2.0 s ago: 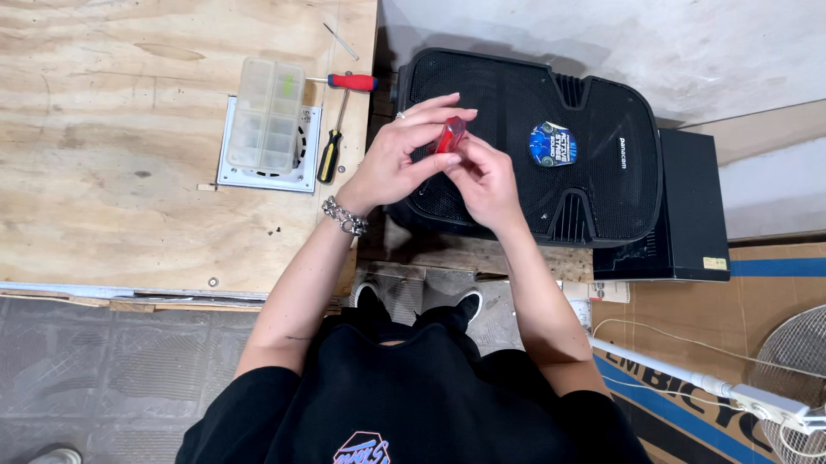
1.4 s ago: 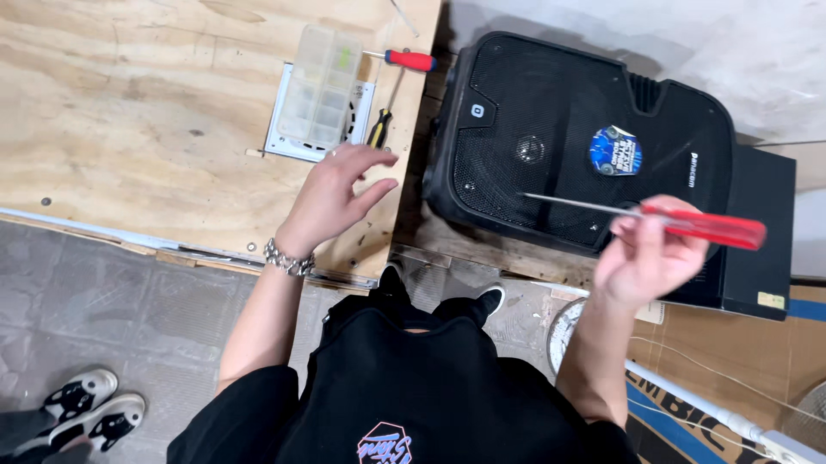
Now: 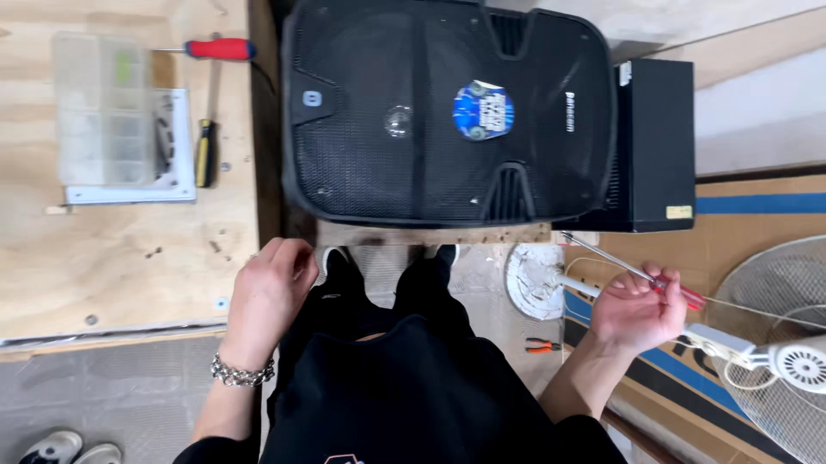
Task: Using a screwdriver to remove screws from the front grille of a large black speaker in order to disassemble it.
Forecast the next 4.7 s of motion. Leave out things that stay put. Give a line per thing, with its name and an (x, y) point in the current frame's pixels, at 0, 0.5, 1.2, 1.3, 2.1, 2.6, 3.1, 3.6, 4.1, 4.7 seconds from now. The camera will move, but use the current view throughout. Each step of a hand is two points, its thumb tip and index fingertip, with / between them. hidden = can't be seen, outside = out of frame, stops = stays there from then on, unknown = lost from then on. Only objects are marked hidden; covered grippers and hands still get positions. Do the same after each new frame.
long screwdriver with translucent red handle: (638, 272) (750, 270) (743, 257) (746, 256) (715, 219) (728, 220) stops
left hand: (310, 259)/(306, 258) (574, 218)/(579, 217) (592, 206)/(589, 209) (592, 209)/(589, 210) (601, 205)/(605, 200) stops
right hand: (671, 283)/(671, 277) (797, 278)/(791, 272) (789, 265)/(783, 256) (792, 263)/(785, 254) (724, 219)/(729, 217) (731, 219)/(738, 215) (736, 216)/(746, 211) stops

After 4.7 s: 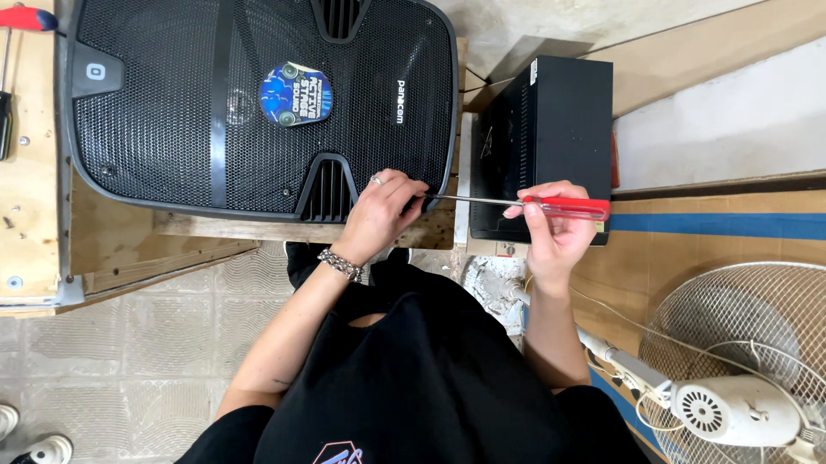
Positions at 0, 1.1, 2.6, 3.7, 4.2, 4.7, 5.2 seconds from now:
long screwdriver with translucent red handle: (521, 204) (449, 189) (455, 169) (452, 163) (443, 167) (449, 183) (452, 182)
left hand: (419, 197)/(423, 193) (416, 197)/(429, 188) (431, 193)/(434, 187) (434, 195)/(439, 193) (438, 207)/(446, 200) stops
right hand: (528, 201)/(539, 196) (436, 184)/(440, 181) (422, 169)/(446, 165) (441, 177)/(430, 143) (429, 183)/(424, 157) (438, 198)/(435, 170) (437, 195)/(441, 172)

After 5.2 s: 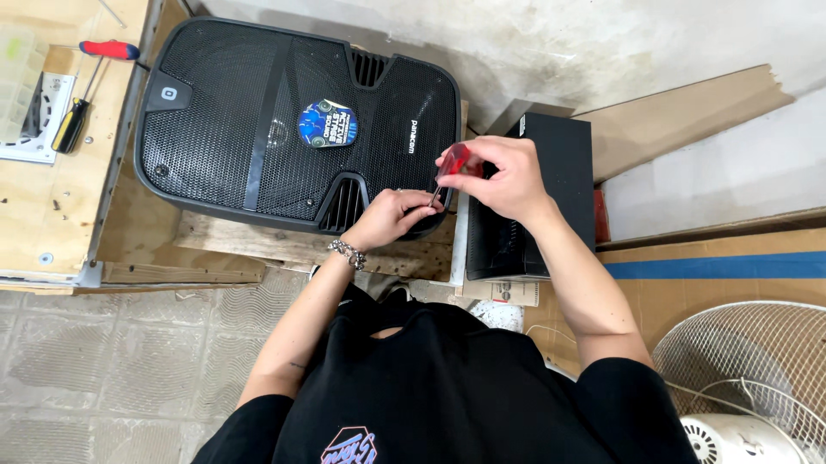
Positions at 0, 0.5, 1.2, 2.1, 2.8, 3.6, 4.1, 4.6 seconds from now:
long screwdriver with translucent red handle: (447, 171) (445, 160) (457, 174) (462, 149) (441, 159) (454, 166) (462, 187) (445, 197)
left hand: (435, 213)/(440, 210) (435, 210)/(441, 207) (433, 210)/(443, 193) (456, 188)/(455, 157) (451, 192)/(450, 178) (450, 190)/(452, 176) (431, 219)/(437, 181) (379, 230)/(391, 210)
right hand: (434, 182)/(438, 162) (432, 167)/(438, 145) (446, 189)/(443, 161) (443, 149)/(453, 139) (430, 163)/(433, 148) (450, 171)/(441, 148) (458, 189)/(464, 171) (465, 204)/(472, 205)

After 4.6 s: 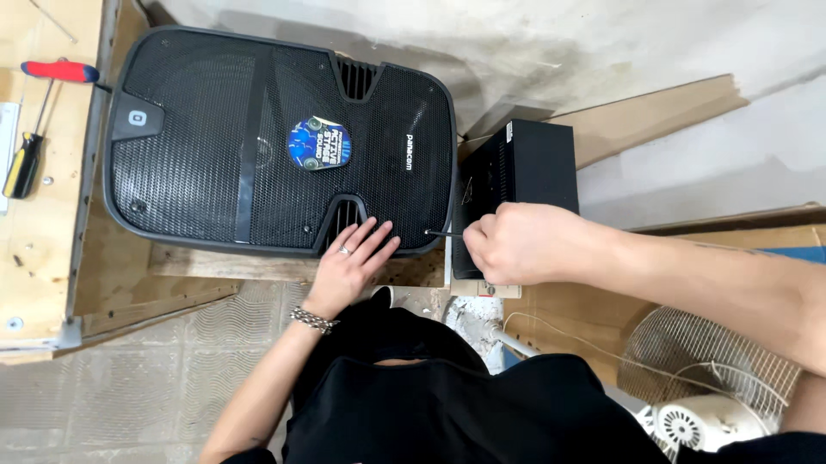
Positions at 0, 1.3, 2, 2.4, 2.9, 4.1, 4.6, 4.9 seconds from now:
long screwdriver with translucent red handle: (465, 236) (452, 238) (448, 234) (451, 233) (438, 229) (447, 230) (443, 232) (436, 229)
small dark screw: (427, 232) (421, 223) (419, 226) (417, 223) (414, 221) (420, 224) stops
right hand: (485, 243)/(492, 242) (474, 256)/(483, 263) (470, 244)/(485, 250) (469, 245)/(483, 253) (456, 235)/(469, 235) (470, 227)/(480, 235) (470, 250)/(475, 250) (473, 252)/(471, 242)

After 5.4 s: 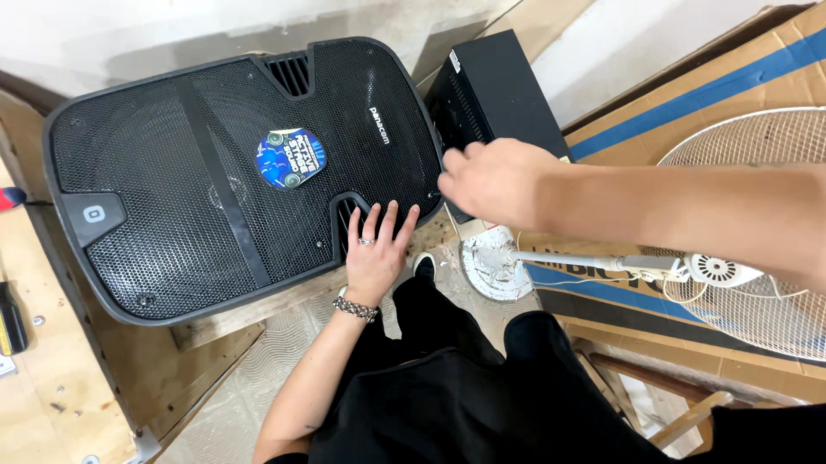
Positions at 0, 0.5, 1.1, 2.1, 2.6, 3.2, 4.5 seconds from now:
long screwdriver with translucent red handle: (443, 192) (469, 183) (449, 194) (441, 191) (464, 183) (485, 166) (470, 181)
right hand: (486, 188)/(480, 178) (498, 174)/(500, 177) (495, 206)/(492, 198) (480, 191)/(478, 188) (472, 190)/(475, 186) (462, 167)/(465, 153) (457, 185)/(450, 176)

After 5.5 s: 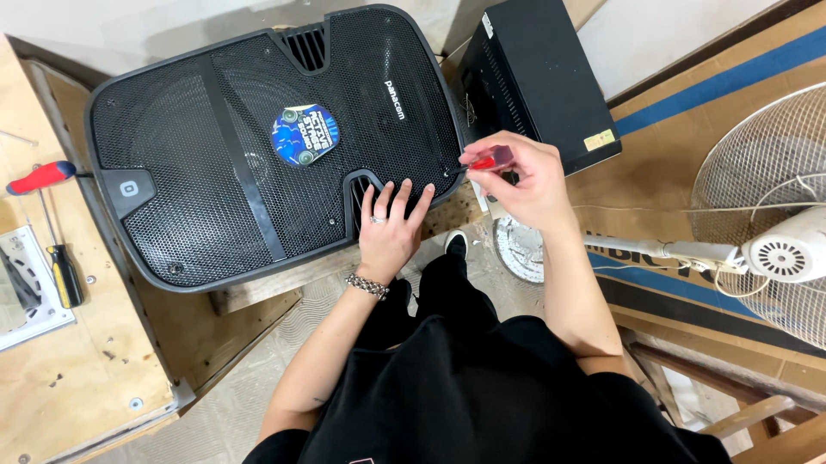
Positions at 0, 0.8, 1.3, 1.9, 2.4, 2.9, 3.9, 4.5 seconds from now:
long screwdriver with translucent red handle: (481, 162) (478, 147) (494, 159) (480, 155) (466, 170) (458, 178) (496, 168) (574, 121)
left hand: (417, 211)/(432, 189) (415, 210)/(432, 187) (418, 211)/(430, 188) (419, 209)/(432, 187) (417, 209)/(431, 187) (434, 206)/(451, 184) (425, 209)/(451, 184) (414, 218)/(444, 192)
right hand: (466, 170)/(469, 152) (472, 160)/(467, 140) (475, 166)/(477, 138) (490, 153)/(485, 141) (502, 165)/(501, 164) (489, 168)/(499, 170) (535, 178)/(534, 174) (608, 143)/(604, 107)

